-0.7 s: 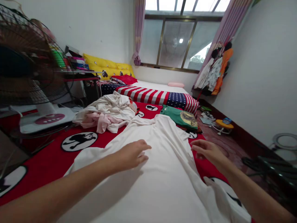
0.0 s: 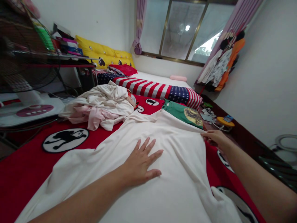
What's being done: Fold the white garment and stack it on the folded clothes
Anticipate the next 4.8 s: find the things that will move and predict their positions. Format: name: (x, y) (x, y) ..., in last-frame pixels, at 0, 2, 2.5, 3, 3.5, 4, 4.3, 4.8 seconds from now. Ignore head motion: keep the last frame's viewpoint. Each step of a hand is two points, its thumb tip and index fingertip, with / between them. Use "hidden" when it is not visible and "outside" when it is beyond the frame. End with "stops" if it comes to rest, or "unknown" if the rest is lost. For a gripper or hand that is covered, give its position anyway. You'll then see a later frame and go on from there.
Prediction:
white T-shirt: (153, 167) (141, 158) (141, 158) (143, 156) (142, 163) (139, 177) (138, 178) (156, 182)
left hand: (162, 175)/(164, 152) (174, 215)/(180, 213) (141, 118)/(145, 115) (134, 110)/(136, 109) (144, 133)/(146, 125) (86, 153)/(88, 142) (72, 165)/(63, 166) (105, 188)/(120, 158)
right hand: (201, 134)/(204, 136) (147, 137)/(146, 135) (149, 133)/(149, 132) (149, 134)/(147, 134) (149, 134)/(148, 134) (147, 136)/(148, 134) (147, 136)/(147, 135) (125, 166)/(131, 160)

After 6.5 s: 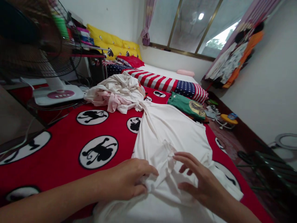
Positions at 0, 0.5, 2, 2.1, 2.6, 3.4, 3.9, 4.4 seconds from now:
white T-shirt: (172, 158) (175, 158) hidden hidden (154, 149) (157, 159) (157, 150) (155, 140)
left hand: (144, 194)/(158, 177) (146, 171)/(151, 154) unknown
right hand: (181, 183)/(172, 160) (160, 159)/(154, 160) unknown

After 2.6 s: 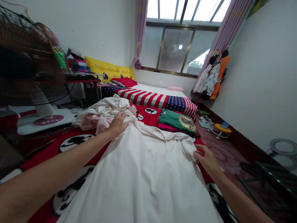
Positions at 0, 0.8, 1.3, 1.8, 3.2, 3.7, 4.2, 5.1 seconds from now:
white T-shirt: (146, 173) (146, 190) (147, 177) (147, 163) (156, 166) (151, 158) (151, 156) (145, 152)
left hand: (127, 124)/(130, 117) (88, 175)/(79, 174) (123, 158)/(123, 158) (146, 134)/(148, 132) (145, 139)/(143, 131) unknown
right hand: (193, 150)/(194, 146) (218, 199)/(221, 200) (195, 171)/(193, 172) (169, 127)/(169, 128) (200, 142)/(201, 142) (174, 128)/(175, 128) (172, 116)/(172, 116) (145, 119)/(145, 120)

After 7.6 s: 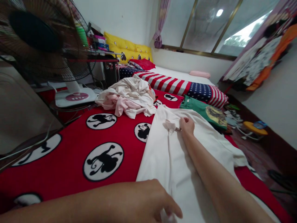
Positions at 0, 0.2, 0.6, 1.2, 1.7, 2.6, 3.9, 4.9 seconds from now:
white T-shirt: (183, 161) (181, 160) (183, 153) (184, 154) (182, 150) (181, 148) (183, 146) (181, 160)
left hand: outside (170, 151)/(175, 151) (167, 133)/(163, 122) (168, 134)/(171, 127) (169, 133)/(171, 127) (169, 134)/(170, 127) (170, 135)/(172, 125) (173, 138)/(170, 125)
right hand: (183, 116)/(182, 117) (183, 115)/(182, 116) (176, 123)/(177, 122) (200, 124)/(200, 119) (168, 112)/(169, 110) (161, 114)/(164, 115) (171, 107)/(173, 108) (186, 123)/(189, 124)

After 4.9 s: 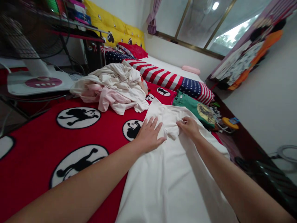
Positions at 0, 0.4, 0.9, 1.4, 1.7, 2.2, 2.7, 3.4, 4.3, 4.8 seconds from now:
white T-shirt: (172, 158) (172, 161) (175, 161) (175, 164) (174, 167) (173, 166) (176, 171) (168, 174) (161, 160) (159, 148)
left hand: (166, 138)/(162, 123) (170, 154)/(172, 139) (171, 153)/(172, 138) (170, 153)/(172, 139) (169, 146)/(172, 136) (170, 146)/(177, 140) (180, 140)/(177, 116) (181, 125)/(178, 124) (170, 108)/(168, 107) (158, 114)/(158, 111)
right hand: (178, 121)/(181, 122) (182, 122)/(185, 119) (213, 140)/(214, 139) unknown

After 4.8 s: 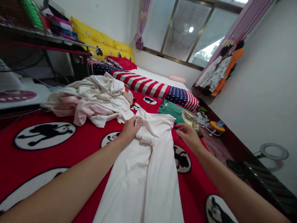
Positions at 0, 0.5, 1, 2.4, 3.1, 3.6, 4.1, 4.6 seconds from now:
white T-shirt: (144, 161) (144, 156) (145, 160) (144, 159) (144, 160) (142, 157) (144, 163) (141, 196)
left hand: (141, 124)/(142, 120) (135, 124)/(140, 115) (148, 127)/(143, 131) (148, 134)/(145, 131) (148, 136)/(146, 132) (144, 135)/(141, 136) (144, 134)/(145, 123) (138, 139)/(140, 129)
right hand: (175, 131)/(174, 127) (169, 118)/(169, 118) (151, 119)/(151, 119) (150, 116)/(150, 118) (152, 115)/(153, 117) (150, 118)/(151, 118) (150, 119)/(151, 117) (173, 180)/(166, 172)

